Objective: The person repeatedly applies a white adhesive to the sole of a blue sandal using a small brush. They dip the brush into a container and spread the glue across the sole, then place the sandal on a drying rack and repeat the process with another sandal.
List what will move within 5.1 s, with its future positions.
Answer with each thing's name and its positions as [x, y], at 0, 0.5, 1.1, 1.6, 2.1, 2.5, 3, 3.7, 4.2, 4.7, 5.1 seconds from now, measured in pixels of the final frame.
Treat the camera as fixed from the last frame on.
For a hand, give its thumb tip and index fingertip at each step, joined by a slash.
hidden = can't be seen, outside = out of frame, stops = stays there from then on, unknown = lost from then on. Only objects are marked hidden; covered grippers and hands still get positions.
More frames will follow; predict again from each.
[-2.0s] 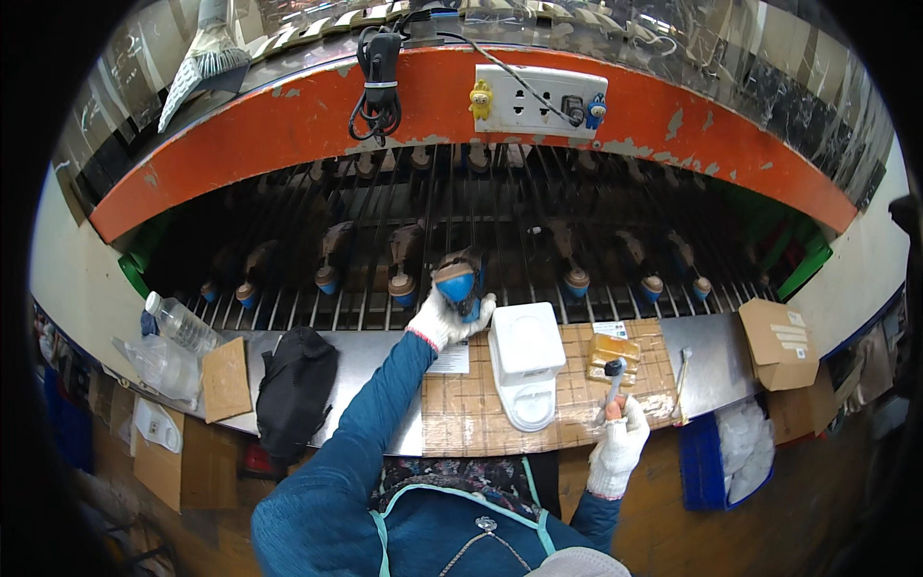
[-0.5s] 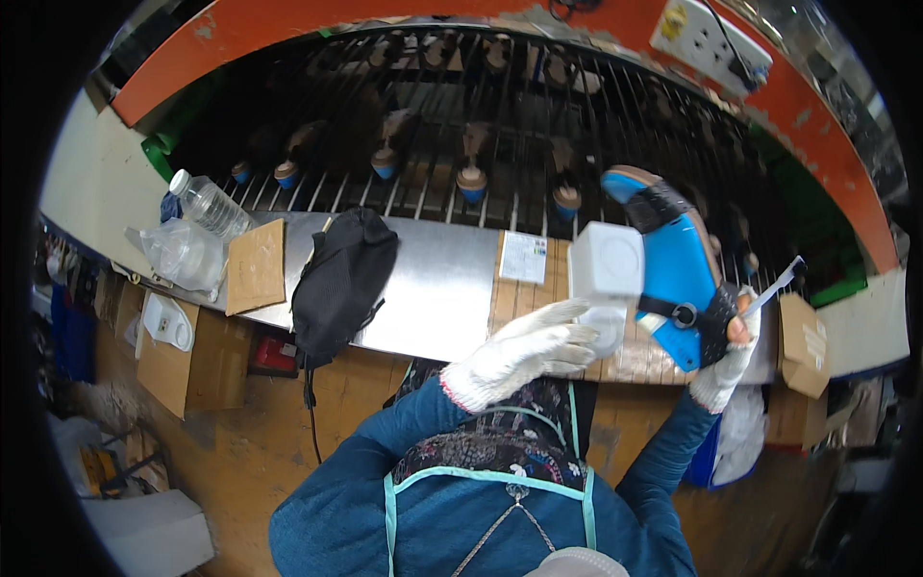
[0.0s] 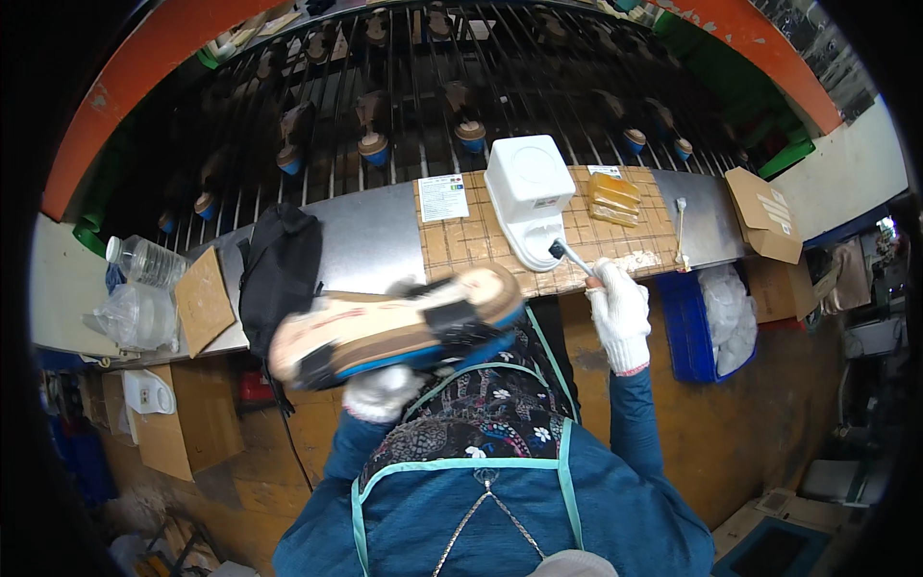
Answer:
small white glue brush: [574, 260] [562, 248] [567, 261] [518, 226] [488, 160] [493, 181] [519, 155] [507, 193] [511, 232] [520, 264] [521, 216]
black-strapped sandal on blue last: [397, 329] [261, 329] [383, 284] [465, 243] [455, 255] [451, 249] [461, 223] [453, 224] [450, 212] [458, 195] [454, 199]
left hand: [395, 358]/[407, 286] [306, 311]/[255, 307] [374, 267]/[335, 219] [423, 231]/[406, 177] [426, 251]/[394, 191] [421, 238]/[390, 179] [413, 211]/[386, 145] [420, 219]/[363, 152] [436, 202]/[411, 175] [453, 184]/[434, 167] [454, 187]/[429, 162]
right hand: [588, 280]/[596, 277] [581, 261]/[587, 258] [581, 272]/[578, 278] [545, 244]/[551, 222] [519, 184]/[527, 168] [524, 190]/[531, 170] [548, 184]/[556, 164] [549, 214]/[561, 192] [542, 249]/[553, 226] [553, 271]/[565, 252] [549, 240]/[556, 226]

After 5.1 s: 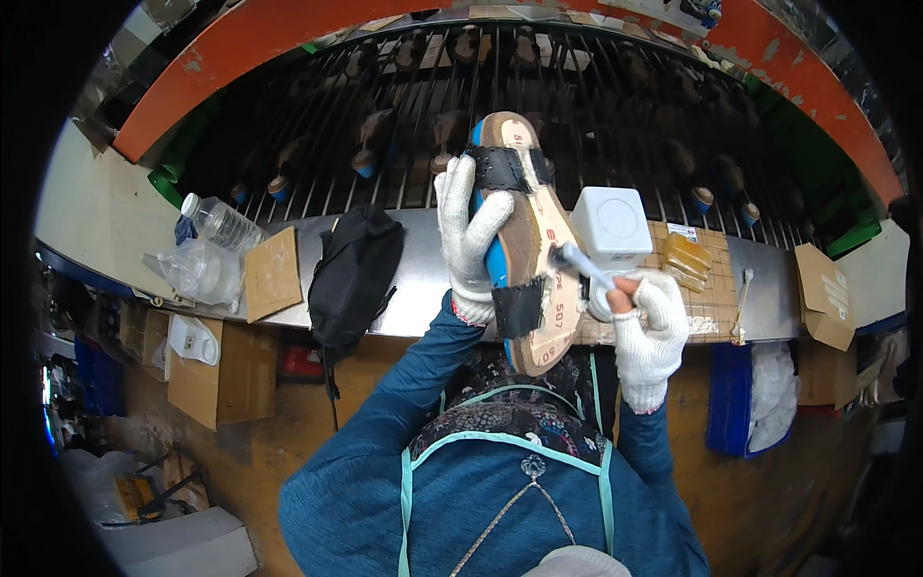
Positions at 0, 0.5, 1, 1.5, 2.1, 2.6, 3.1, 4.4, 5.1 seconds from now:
small white glue brush: [587, 268] [557, 294] [551, 298] [546, 319] [559, 316] [546, 342] [576, 345] [575, 281] [564, 279]
black-strapped sandal on blue last: [528, 242] [512, 252] [502, 245] [505, 244] [511, 260] [503, 271] [489, 275] [546, 288] [532, 301]
left hand: [530, 229]/[510, 203] [507, 237]/[494, 208] [494, 228]/[483, 201] [494, 221]/[478, 191] [528, 248]/[505, 194] [510, 251]/[518, 200] [505, 271]/[503, 213] [509, 266]/[533, 262] [505, 280]/[516, 278]
right hand: [609, 296]/[618, 284] [580, 318]/[585, 307] [575, 317]/[582, 302] [576, 332]/[588, 317] [580, 339]/[596, 322] [571, 349]/[585, 331] [600, 349]/[614, 338] [595, 303]/[604, 287] [590, 296]/[597, 279]

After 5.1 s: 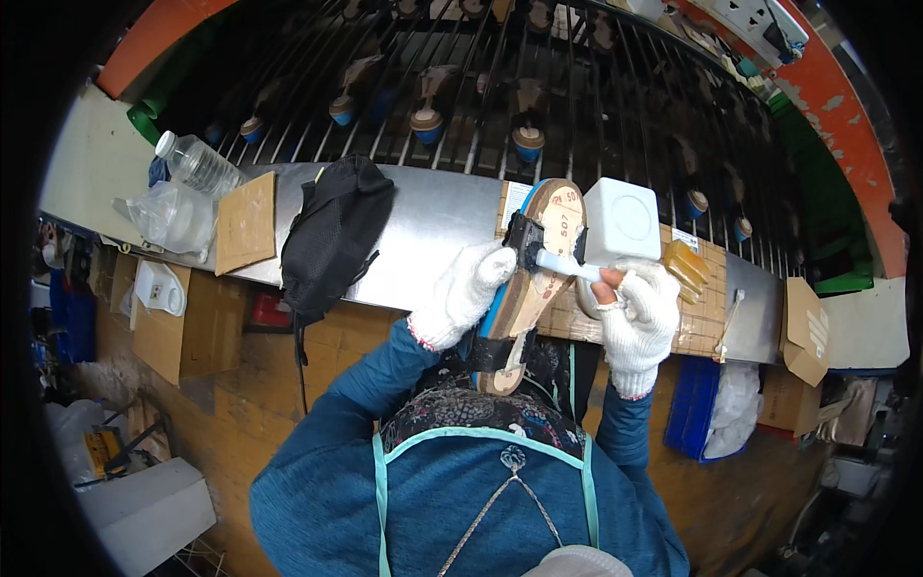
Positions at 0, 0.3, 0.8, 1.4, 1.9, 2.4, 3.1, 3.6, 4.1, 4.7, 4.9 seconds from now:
small white glue brush: [567, 267] [590, 247] [581, 246] [562, 281] [553, 308] [548, 276] [515, 318] [507, 355] [521, 337] [522, 321] [542, 283]
black-strapped sandal on blue last: [528, 284] [532, 282] [526, 297] [533, 268] [540, 243] [515, 244] [466, 234] [493, 256] [513, 261] [522, 253] [516, 261]
left hand: [504, 259]/[512, 254] [504, 206]/[543, 223] [513, 216]/[545, 232] [505, 190]/[537, 206] [502, 164]/[538, 183] [468, 165]/[516, 174] [422, 156]/[468, 158] [477, 161]/[515, 168] [496, 169]/[540, 183] [487, 172]/[524, 183] [490, 187]/[519, 191]
right hand: [591, 290]/[603, 275] [602, 285]/[615, 271] [601, 282]/[617, 268] [588, 304]/[600, 292] [578, 328]/[590, 316] [575, 303]/[588, 293] [541, 337]/[552, 328] [549, 339]/[557, 334] [558, 336]/[567, 328] [553, 339]/[564, 327] [567, 311]/[578, 303]

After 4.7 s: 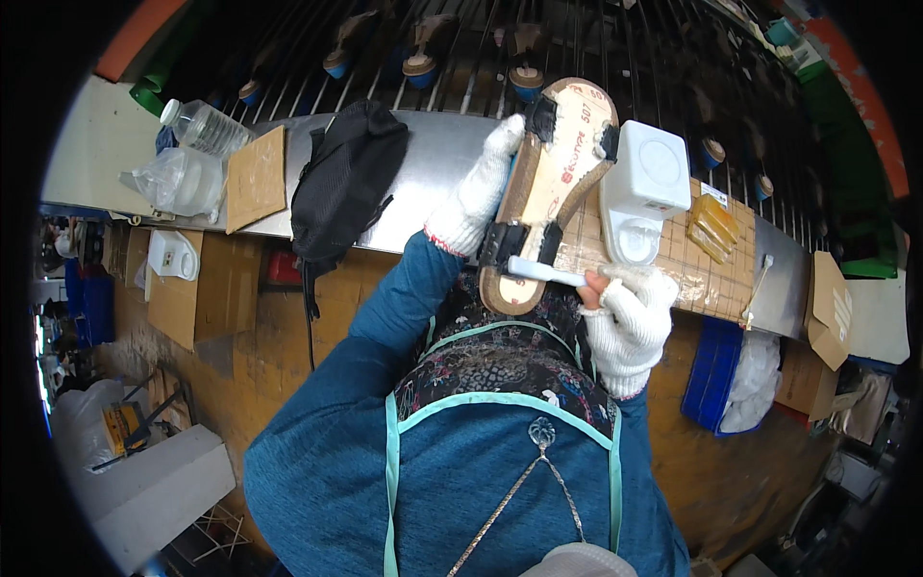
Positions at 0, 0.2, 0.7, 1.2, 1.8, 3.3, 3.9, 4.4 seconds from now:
small white glue brush: [547, 273] [569, 233] [622, 172] [646, 234] [779, 165] [711, 122] [803, 192] [686, 288]
black-strapped sandal on blue last: [548, 193] [546, 201] [551, 210] [531, 175] [699, 90] [625, 78] stops
black-strapped sandal on blue last: [710, 138] [710, 138] [710, 138] [710, 138] hidden [701, 120] [744, 176] [544, 280]
left hand: [508, 114]/[548, 129] [512, 128]/[544, 136] [518, 146]/[562, 163] [487, 120]/[538, 128] [354, 226]/[680, 228] [592, 348]/[713, 357] [623, 202]/[650, 199] [544, 327]/[566, 242]
right hand: [579, 294]/[592, 281] [595, 264]/[607, 255] [638, 213]/[653, 206] [594, 250]/[607, 238] [763, 160]/[744, 142] [690, 137]/[713, 145] [776, 193]/[777, 194] [686, 302]/[684, 305]

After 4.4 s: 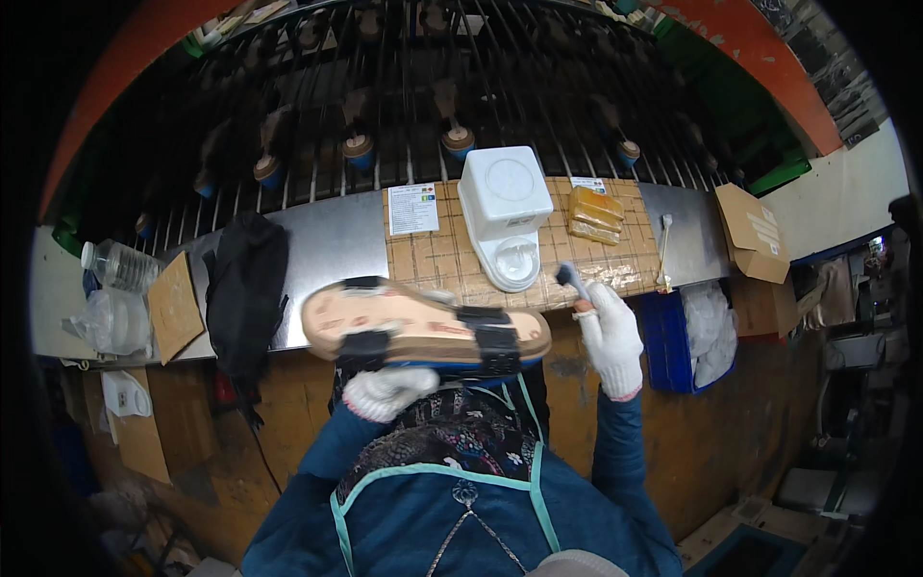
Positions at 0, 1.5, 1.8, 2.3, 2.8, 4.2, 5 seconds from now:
small white glue brush: [575, 284] [526, 247] [476, 255] [462, 182] [466, 217] [462, 222] [480, 280]
black-strapped sandal on blue last: [425, 332] [426, 284] [423, 270] [417, 281] [417, 264] [400, 243] [412, 216]
left hand: [427, 376]/[433, 290] [413, 262]/[398, 245] [398, 252]/[361, 195] [394, 276]/[350, 206] [389, 253]/[352, 188] [384, 239]/[348, 192] [406, 198]/[383, 183]
right hand: [580, 297]/[580, 300] [558, 269]/[569, 259] [502, 276]/[510, 255] [505, 204]/[517, 186] [508, 227]/[516, 203] [504, 236]/[514, 215] [509, 289]/[521, 273]

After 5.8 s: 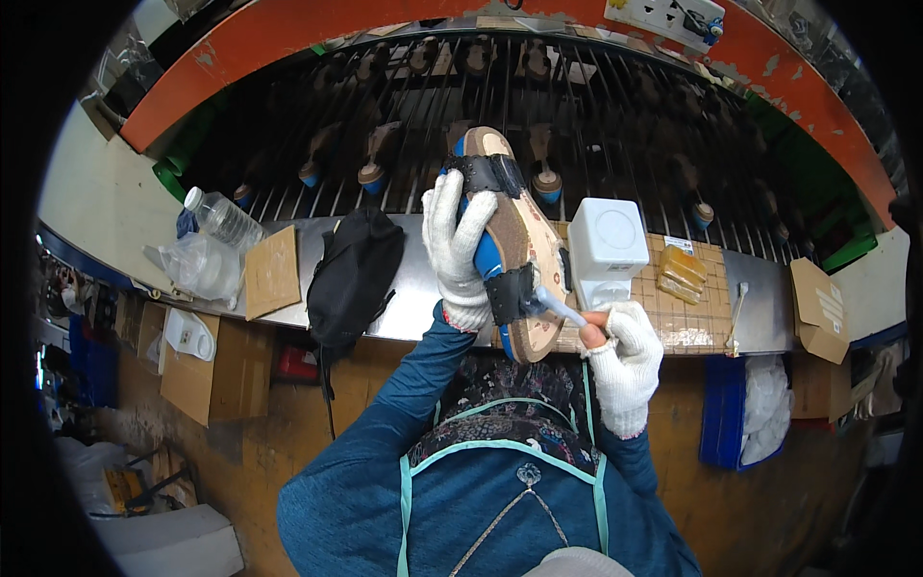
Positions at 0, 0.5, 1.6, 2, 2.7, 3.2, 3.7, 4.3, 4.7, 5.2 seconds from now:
small white glue brush: [561, 307] [562, 280] [550, 313] [527, 304] [521, 351] [525, 358] [626, 316] [609, 320] [563, 289] [550, 268]
black-strapped sandal on blue last: [512, 242] [508, 235] [513, 231] [513, 247] [504, 264] [503, 279] [435, 277] [472, 281] [536, 300] [517, 308]
left hand: [515, 230]/[485, 197] [503, 220]/[493, 191] [519, 216]/[495, 168] [527, 233]/[508, 183] [519, 259]/[511, 202] [501, 278]/[520, 220] [391, 254]/[461, 233] [419, 244]/[472, 240] [505, 277]/[526, 270] [497, 296]/[516, 289]
right hand: [581, 331]/[585, 319] [584, 299]/[594, 285] [583, 327]/[596, 309] [569, 317]/[580, 300] [567, 347]/[577, 332] [566, 359]/[578, 343] [645, 338]/[651, 340] [627, 335]/[633, 332] [587, 312]/[595, 298] [575, 291]/[583, 278]

